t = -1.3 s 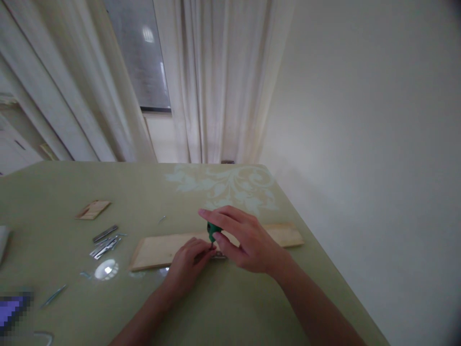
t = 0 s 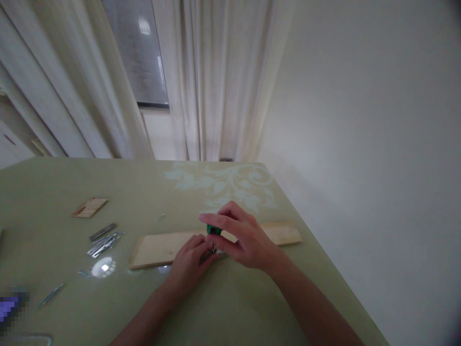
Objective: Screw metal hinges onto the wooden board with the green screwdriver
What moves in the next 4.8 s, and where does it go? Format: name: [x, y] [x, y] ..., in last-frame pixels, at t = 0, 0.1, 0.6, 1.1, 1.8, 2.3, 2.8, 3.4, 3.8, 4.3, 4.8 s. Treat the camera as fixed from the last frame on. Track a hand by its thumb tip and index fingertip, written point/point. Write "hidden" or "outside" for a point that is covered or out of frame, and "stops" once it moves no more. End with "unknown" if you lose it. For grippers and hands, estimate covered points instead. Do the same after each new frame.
right hand: [212, 239]/[199, 219] [214, 235]/[199, 216] [214, 238]/[200, 219] [218, 235]/[202, 218] [218, 234]/[202, 219] [213, 238]/[202, 218] [217, 235]/[199, 220] [216, 236]/[203, 218] [215, 236]/[200, 217] [220, 234]/[204, 217] [226, 227]/[208, 209]

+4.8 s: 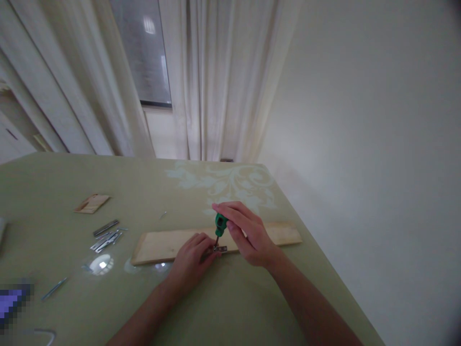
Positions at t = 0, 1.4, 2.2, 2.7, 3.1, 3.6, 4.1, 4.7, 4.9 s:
green screwdriver: [220, 226] [239, 239] [238, 244] [236, 244] [242, 241] [294, 224] [286, 207] [289, 209] [288, 211]
left hand: [218, 251]/[216, 251] [218, 254]/[218, 250] [206, 249]/[208, 238] [112, 233]/[120, 230] [129, 222]/[134, 224] [229, 239]/[234, 241] [224, 242]/[230, 249] [223, 242]/[227, 250] [222, 243]/[226, 251]
right hand: [230, 225]/[214, 208] [228, 253]/[230, 247] [227, 255]/[227, 250] [227, 255]/[225, 249] [229, 252]/[227, 239] [292, 215]/[281, 194] [293, 198]/[282, 184] [295, 202]/[284, 190] [295, 205]/[282, 192]

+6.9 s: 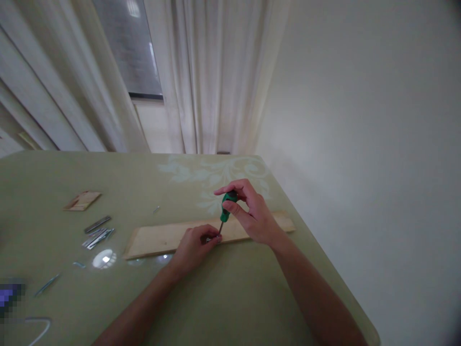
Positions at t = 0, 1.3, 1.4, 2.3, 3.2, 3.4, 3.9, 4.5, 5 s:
green screwdriver: [227, 207] [207, 226] [213, 224] [218, 212] [216, 221] [220, 213] [220, 217] stops
right hand: [225, 202]/[224, 193] [213, 225]/[194, 214] [211, 223]/[201, 212] [211, 227]/[214, 206] [213, 227]/[214, 213] [210, 224]/[222, 207] [210, 225]/[213, 215] [211, 230]/[206, 218] [214, 226]/[206, 216]

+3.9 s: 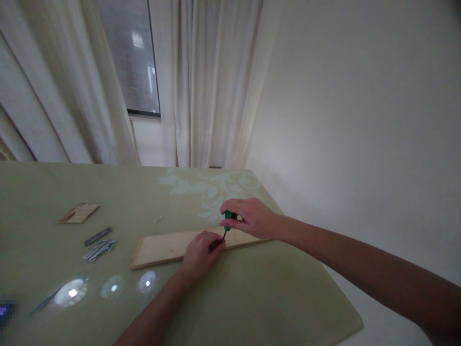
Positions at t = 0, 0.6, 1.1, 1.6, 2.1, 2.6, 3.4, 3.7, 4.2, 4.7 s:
right hand: [222, 225]/[222, 219] [224, 229]/[218, 220] [226, 227]/[218, 218] [220, 229]/[213, 221] [223, 226]/[211, 214] [225, 224]/[217, 214] [225, 232]/[230, 217] [227, 224]/[223, 223] [230, 229]/[227, 228] [233, 228]/[237, 219]

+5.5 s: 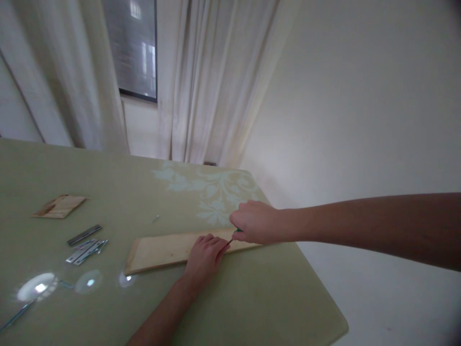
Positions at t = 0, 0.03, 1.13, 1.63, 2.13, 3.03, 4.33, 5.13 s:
right hand: [236, 237]/[243, 227] [237, 237]/[240, 227] [241, 226]/[240, 228] [235, 234]/[228, 228] [238, 233]/[241, 227] [237, 235]/[239, 226] [241, 231]/[242, 223] [239, 234]/[240, 232]

